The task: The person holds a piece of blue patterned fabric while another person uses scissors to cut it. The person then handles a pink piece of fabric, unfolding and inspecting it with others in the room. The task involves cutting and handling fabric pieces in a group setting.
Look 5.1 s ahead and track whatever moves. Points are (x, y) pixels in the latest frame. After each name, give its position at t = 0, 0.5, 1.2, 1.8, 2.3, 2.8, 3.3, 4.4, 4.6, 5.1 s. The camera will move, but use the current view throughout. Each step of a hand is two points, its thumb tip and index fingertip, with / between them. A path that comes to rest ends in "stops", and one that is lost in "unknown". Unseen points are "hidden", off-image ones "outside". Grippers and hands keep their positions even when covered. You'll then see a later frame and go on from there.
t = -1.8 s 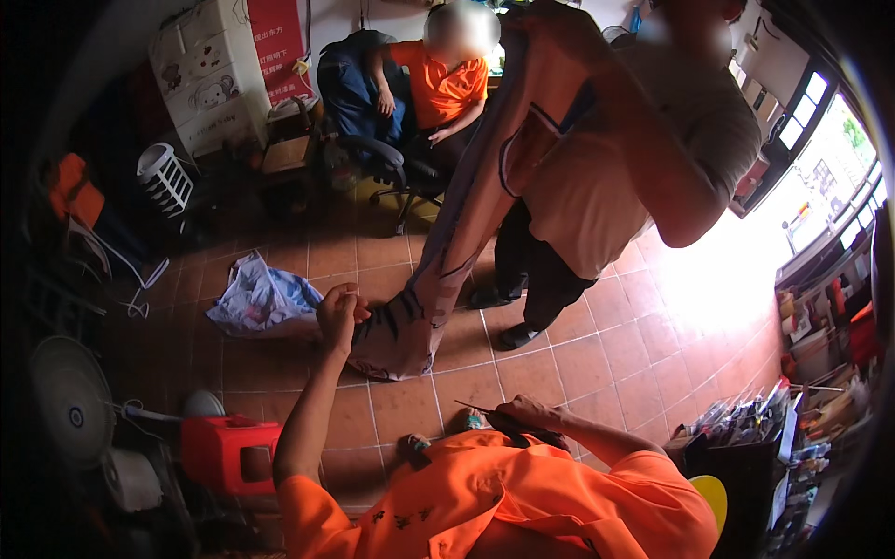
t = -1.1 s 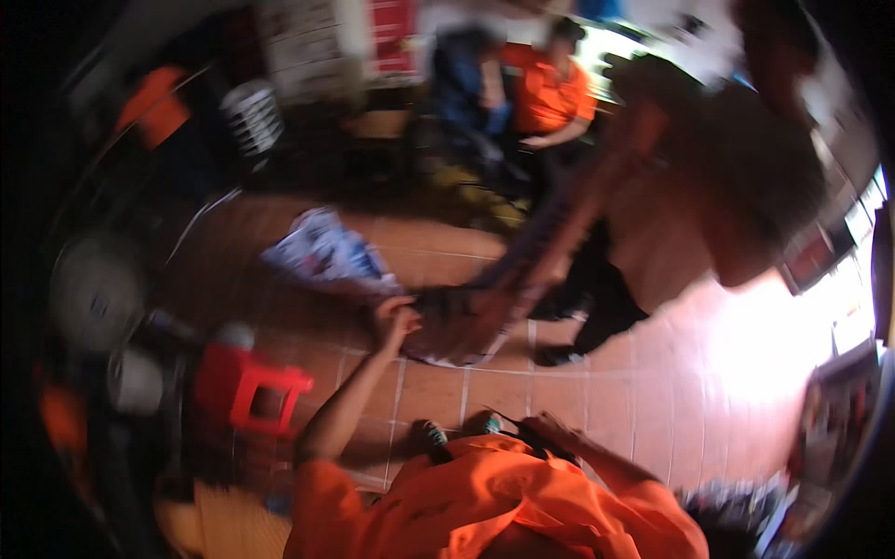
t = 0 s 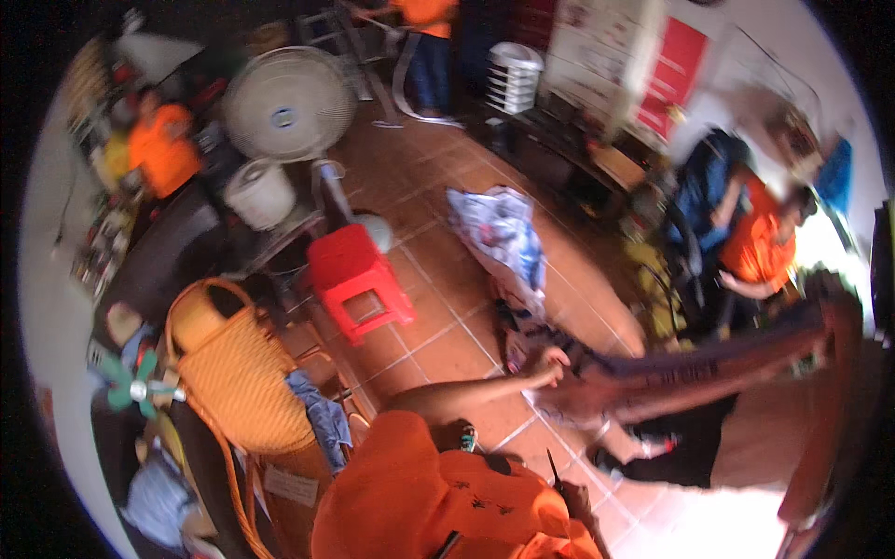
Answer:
long blue and pink patterned fabric: (587, 380) (587, 380) (587, 380) (587, 380) (587, 380) (587, 380) (587, 380) (587, 380) (587, 380) (658, 424)
large black scissors: (559, 482) (532, 469) (531, 467) (539, 469) (601, 477) (608, 481) (622, 483) (593, 485) (591, 488) (582, 487)
left hand: (558, 369)/(565, 366) (519, 372)/(523, 372) (551, 372)/(556, 372) (573, 374)/(576, 376) (613, 395)/(619, 397) (622, 406)/(627, 408) (657, 416)/(660, 417) (715, 414)/(722, 407) (741, 412)/(764, 403) (746, 403)/(761, 408)
right hand: (551, 493)/(553, 493) (546, 478)/(545, 474) (547, 480)/(547, 473) (554, 481)/(557, 477) (632, 472)/(619, 476) (639, 478)/(627, 483) (660, 478)/(645, 478) (635, 494)/(633, 482) (634, 499)/(632, 489) (639, 476)/(640, 470)

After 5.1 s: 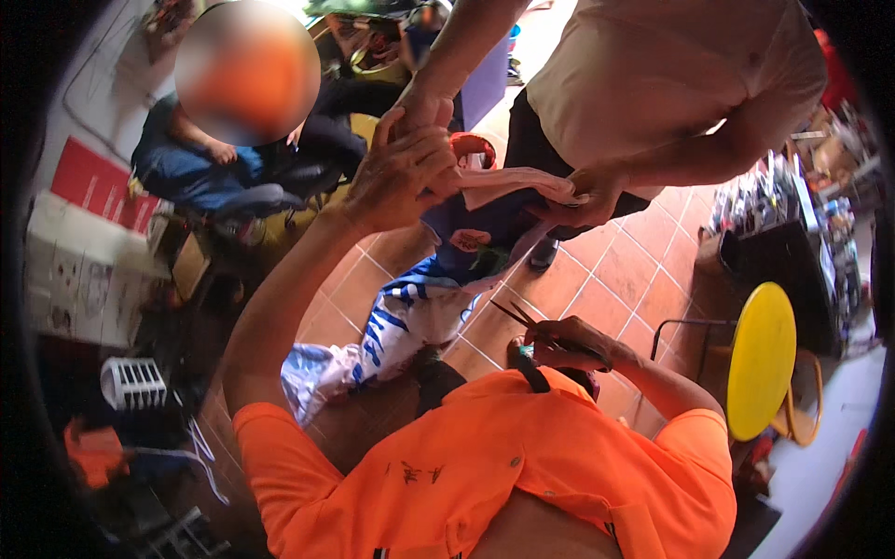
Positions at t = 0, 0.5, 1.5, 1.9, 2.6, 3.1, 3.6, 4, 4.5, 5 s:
long blue and pink patterned fabric: (461, 259) (455, 246) (483, 228) (502, 197) (506, 201) (497, 215) (497, 215) (502, 196) (518, 191) (529, 191)
large black scissors: (543, 333) (504, 357) (464, 227) (467, 262) (547, 302) (450, 157) (520, 121) stops
left hand: (438, 191)/(450, 167) (430, 210)/(432, 181) (426, 218)/(425, 212) (464, 195)/(448, 156) (470, 194)/(468, 184) (441, 202)/(443, 196) (503, 155)/(504, 156) (499, 149)/(509, 146) (501, 205)/(497, 206) (508, 203)/(502, 202)
right hand: (539, 360)/(530, 347) (494, 381)/(496, 354) (471, 264)/(487, 237) (471, 295)/(487, 274) (532, 320)/(546, 321) (511, 180)/(495, 173) (523, 327)/(516, 322) (517, 352)/(512, 350) (529, 245)/(499, 240) (517, 218)/(510, 208)

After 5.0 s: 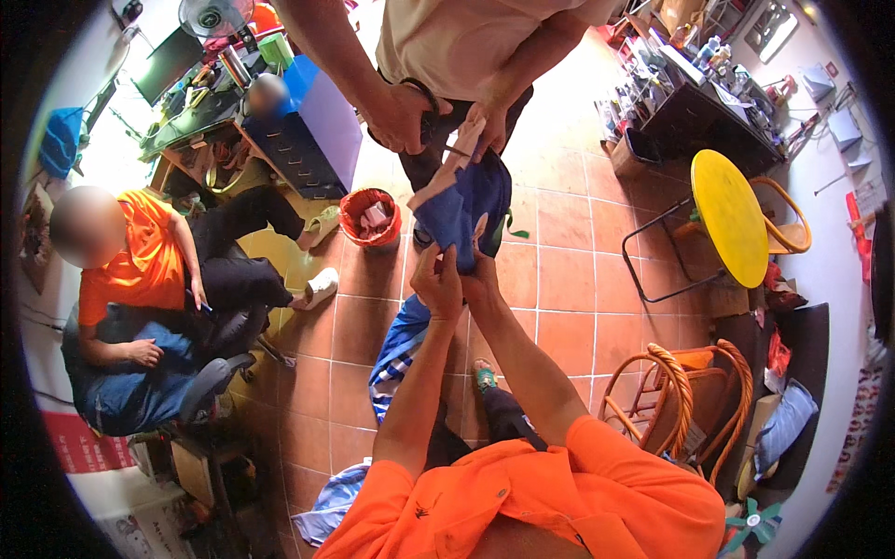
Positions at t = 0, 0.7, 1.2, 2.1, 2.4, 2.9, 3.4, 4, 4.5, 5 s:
long blue and pink patterned fabric: (461, 221) (458, 241) (453, 242) (450, 242) (450, 241) (449, 239) (445, 231) (450, 228) stops
left hand: (453, 248)/(446, 250) (433, 204)/(434, 213) (412, 227)/(404, 226) (409, 229)/(402, 225) (410, 230)/(403, 226) (407, 231)/(403, 224) (403, 227)/(398, 218) (405, 229)/(400, 222) (399, 225)/(401, 224) (409, 228)/(410, 226)
right hand: (460, 251)/(447, 245) (461, 261)/(454, 258) (457, 273)/(451, 271) (453, 275)/(447, 276) (451, 275)/(444, 277) (456, 269)/(452, 269) (455, 265)/(450, 266) (456, 263)/(455, 265) stops

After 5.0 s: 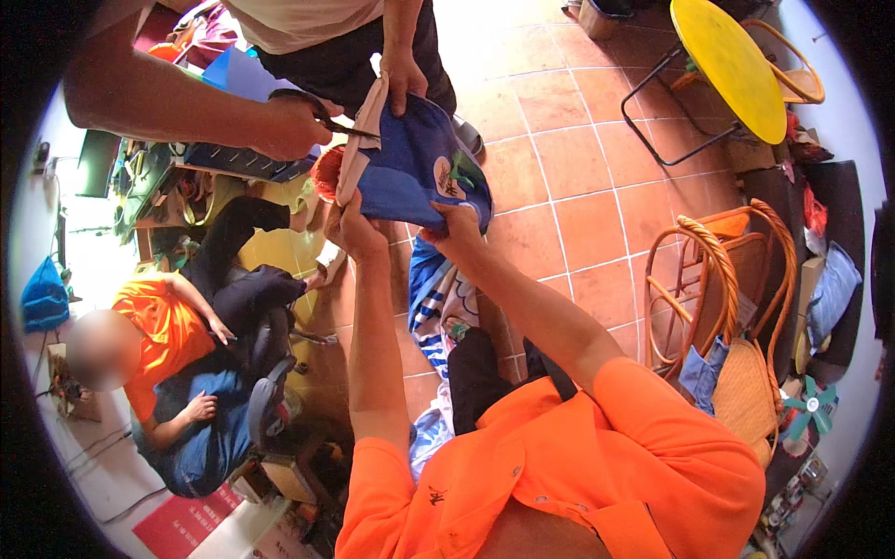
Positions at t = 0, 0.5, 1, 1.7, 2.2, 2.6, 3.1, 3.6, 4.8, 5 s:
long blue and pink patterned fabric: (408, 168) (418, 168) (414, 168) (419, 166) (417, 167) (411, 168) (413, 167) (412, 172) (399, 191) (394, 198)
left hand: (357, 192)/(359, 189) (366, 191)/(364, 187) (364, 193)/(363, 189) (369, 196)/(368, 190) (362, 197)/(360, 193) (345, 197)/(353, 200) (352, 196)/(352, 195) (346, 203)/(351, 205) (333, 232)/(334, 231) (329, 237)/(330, 235)
right hand: (435, 199)/(438, 202) (444, 196)/(446, 201) (443, 193)/(444, 198) (447, 194)/(447, 199) (443, 193)/(443, 196) (435, 193)/(437, 197) (435, 194)/(438, 196) (433, 197)/(435, 201) (420, 214)/(423, 218) (415, 220)/(417, 222)

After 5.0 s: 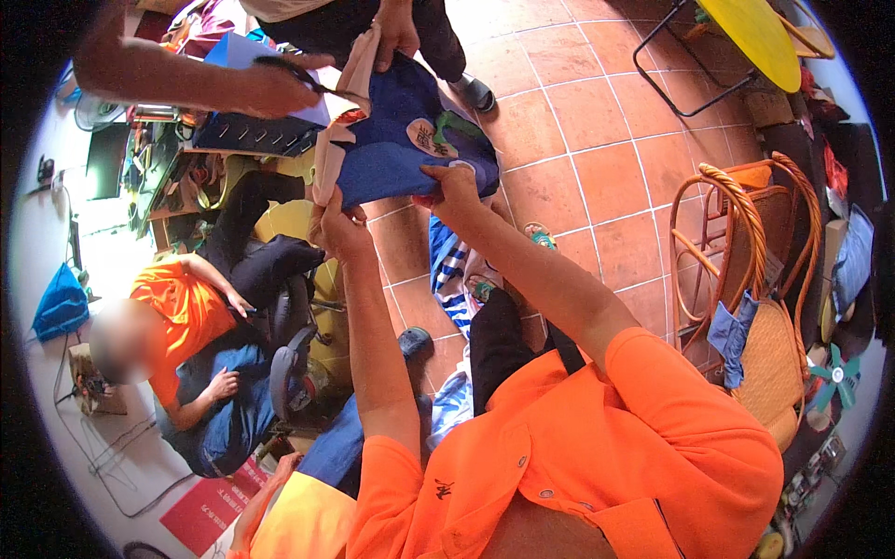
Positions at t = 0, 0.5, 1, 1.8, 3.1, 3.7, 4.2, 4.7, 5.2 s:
long blue and pink patterned fabric: (400, 143) (417, 144) (409, 160) (395, 149) (400, 141) (405, 135) (412, 119) stops
left hand: (335, 185)/(336, 184) (376, 185)/(379, 190) (383, 205)/(378, 207) (401, 211)/(388, 204) (401, 207)/(398, 196) (398, 210)/(392, 198) (424, 157)/(419, 141) (421, 164)/(412, 159) (423, 163)/(420, 153)
right hand: (424, 165)/(427, 167) (456, 172)/(452, 179) (458, 196)/(465, 175) (431, 154)/(417, 147) (436, 152)/(420, 122) (450, 150)/(434, 136) (450, 151)/(442, 135) (446, 135)/(443, 112) (443, 146)/(422, 121)

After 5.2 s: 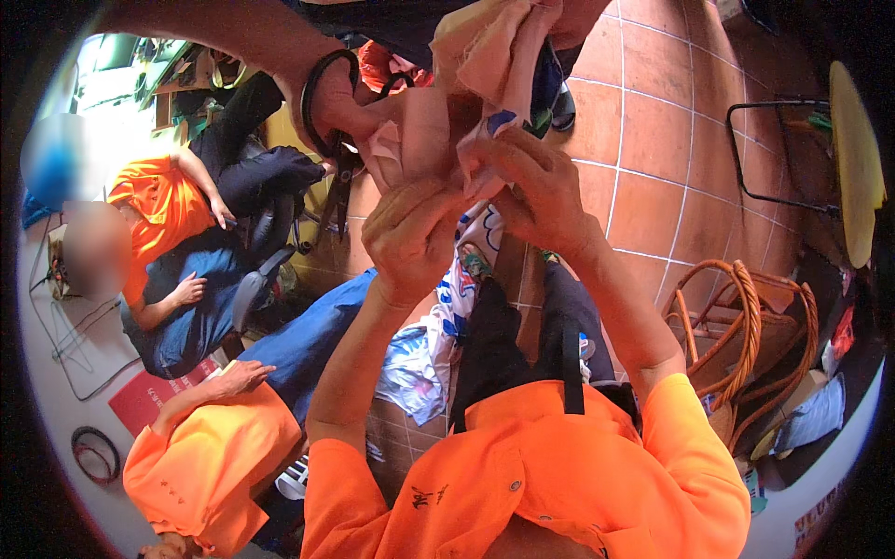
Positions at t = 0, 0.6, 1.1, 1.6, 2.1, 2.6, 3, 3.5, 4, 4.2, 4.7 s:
long blue and pink patterned fabric: (459, 123) (455, 124) (465, 146) (464, 149) (448, 139) (473, 150) (465, 155) (460, 139) (462, 131) (464, 135) (458, 126)
left hand: (455, 200)/(455, 190) (463, 205)/(466, 193) (435, 251)/(424, 236) (493, 193)/(515, 203) (453, 197)/(467, 211) (447, 227)/(461, 210) (412, 189)/(417, 174) (387, 135)/(393, 116) (386, 121)/(395, 105) (390, 116)/(397, 104) (393, 101)/(398, 81)
right hand: (489, 183)/(475, 148) (500, 191)/(490, 160) (515, 236)/(516, 205) (513, 234)/(504, 223) (477, 230)/(445, 207) (521, 251)/(492, 251) (546, 191)/(526, 177) (517, 150)/(508, 140) (509, 142)/(494, 130) (503, 138)/(472, 122) (505, 120)/(505, 110)

